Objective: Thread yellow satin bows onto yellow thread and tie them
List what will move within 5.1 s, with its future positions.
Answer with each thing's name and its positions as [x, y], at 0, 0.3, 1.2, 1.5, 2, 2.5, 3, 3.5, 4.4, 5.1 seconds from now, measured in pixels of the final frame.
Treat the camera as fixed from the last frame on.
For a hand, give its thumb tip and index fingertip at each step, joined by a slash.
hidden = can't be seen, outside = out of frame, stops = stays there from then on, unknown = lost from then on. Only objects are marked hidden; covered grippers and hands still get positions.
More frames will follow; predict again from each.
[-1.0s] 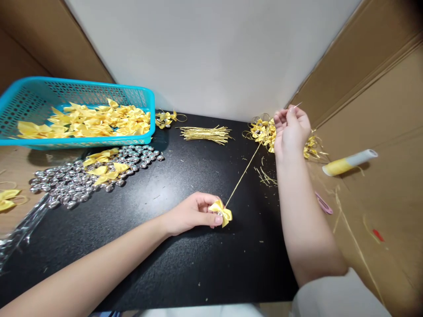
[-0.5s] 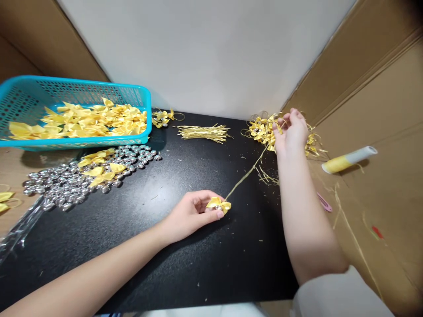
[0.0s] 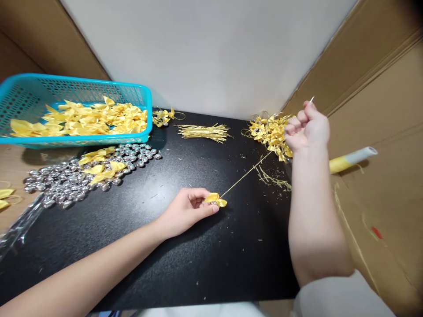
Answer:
yellow satin bow with silver bell: [215, 201] [215, 198] [206, 195] [207, 197] [216, 208] [221, 242] [226, 255] [231, 262] [222, 258] [222, 258]
long yellow thread: [248, 173] [248, 173] [243, 169] [244, 170] [244, 172] [232, 181] [222, 190] [225, 191] [224, 194] [223, 206]
left hand: [221, 210]/[219, 207] [220, 208]/[216, 206] [211, 195]/[214, 193] [212, 195]/[215, 194] [211, 211]/[221, 205] [209, 245]/[215, 239] [220, 257]/[222, 252] [230, 261]/[229, 252] [225, 229]/[230, 229] [193, 171]/[191, 155]
right hand: [307, 104]/[309, 106] [315, 103]/[318, 104] [284, 122]/[286, 123] [286, 127]/[290, 125] [279, 121]/[283, 123] [247, 124]/[251, 124] [226, 128]/[225, 132] [228, 143]/[226, 144] [209, 132]/[210, 136] [223, 152]/[224, 156]

